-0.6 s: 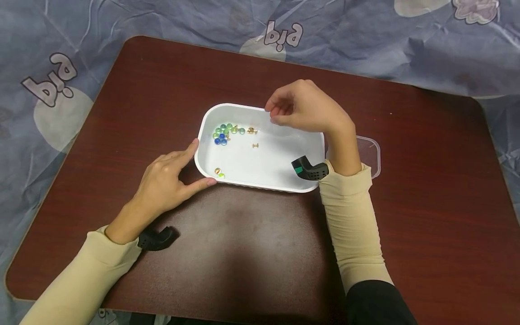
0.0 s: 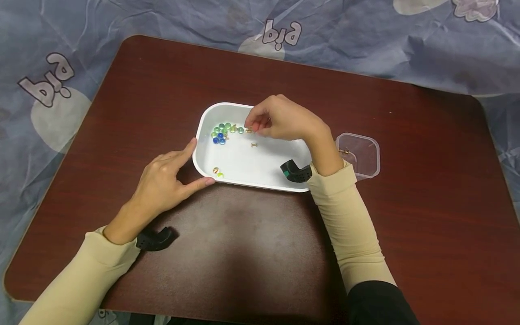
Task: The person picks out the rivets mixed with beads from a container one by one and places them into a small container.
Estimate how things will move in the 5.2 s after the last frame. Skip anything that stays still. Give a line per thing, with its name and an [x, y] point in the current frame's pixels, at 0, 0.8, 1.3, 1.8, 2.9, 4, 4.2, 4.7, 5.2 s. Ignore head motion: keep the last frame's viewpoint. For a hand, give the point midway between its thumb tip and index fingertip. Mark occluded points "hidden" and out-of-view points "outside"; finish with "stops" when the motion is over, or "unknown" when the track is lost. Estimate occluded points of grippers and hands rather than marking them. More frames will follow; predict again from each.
small gold rivet: [253, 144] [253, 144] [253, 146] [253, 147] [255, 136] [324, 114] [339, 110] [366, 109] [384, 109]
right hand: [260, 130] [261, 141] [262, 146] [262, 145] [263, 137] [331, 119] [344, 115] [369, 114] [388, 113]

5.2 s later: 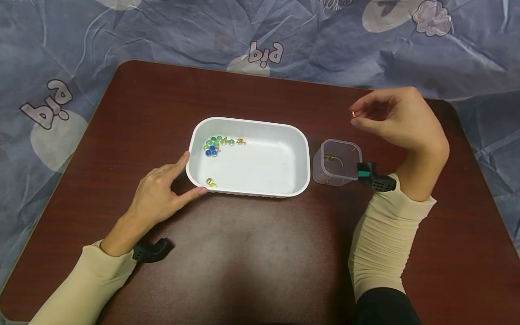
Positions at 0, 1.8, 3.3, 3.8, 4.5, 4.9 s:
right hand: [359, 118] [361, 109] [295, 112] [269, 95] [240, 104] [230, 131]

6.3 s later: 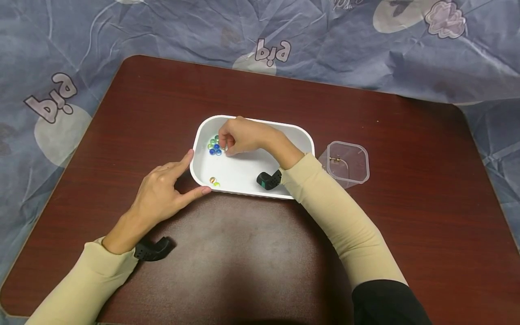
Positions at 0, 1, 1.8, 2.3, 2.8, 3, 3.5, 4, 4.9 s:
small gold rivet: [226, 150] [227, 151] [228, 146] [228, 143] [228, 140] [228, 136] [234, 124] [253, 123] [285, 124]
right hand: [232, 151] [237, 151] [238, 145] [236, 143] [235, 140] [235, 138] [241, 128] [260, 128] [293, 128]

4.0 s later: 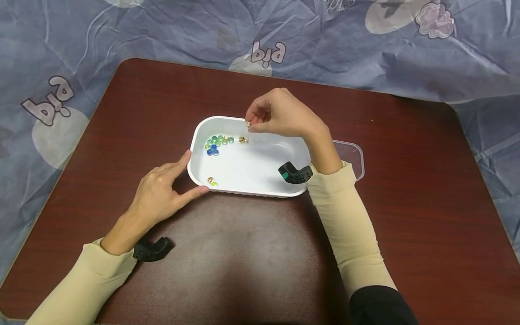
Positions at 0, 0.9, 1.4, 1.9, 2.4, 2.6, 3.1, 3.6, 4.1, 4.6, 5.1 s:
small gold rivet: [249, 124] [280, 124] [295, 123] [313, 122] [332, 120] [339, 120] [357, 118] [375, 119] [353, 143] hidden hidden
right hand: [256, 128] [287, 128] [303, 126] [321, 125] [339, 123] [347, 123] [363, 120] [382, 123] [389, 123] [388, 121] [381, 120]

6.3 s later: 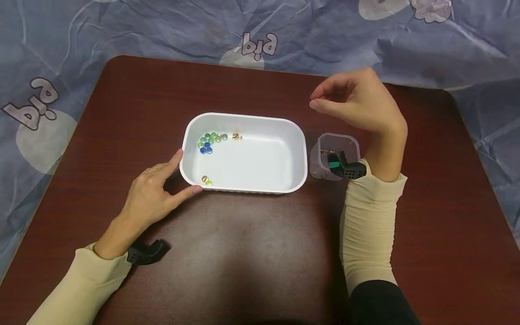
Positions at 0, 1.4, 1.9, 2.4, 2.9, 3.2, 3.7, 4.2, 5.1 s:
right hand: [318, 102] [250, 103] [241, 110] [239, 126] [248, 135] [250, 135] [251, 135] [248, 141] [248, 142]

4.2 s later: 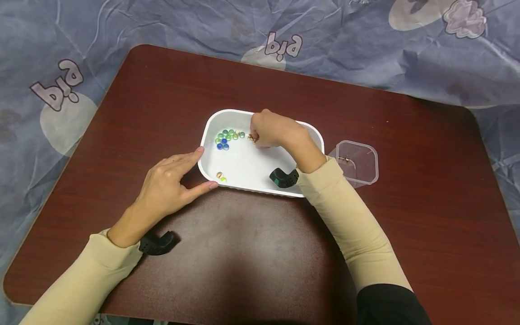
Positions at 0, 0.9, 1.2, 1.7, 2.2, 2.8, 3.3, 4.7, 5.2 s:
small gold rivet: [254, 139] [254, 140] [254, 140] [251, 137] [257, 135] [275, 145] [296, 138] [354, 132] [377, 127]
right hand: [268, 141] [268, 143] [266, 143] [263, 137] [270, 137] [288, 146] [308, 139] [365, 135] [387, 131]

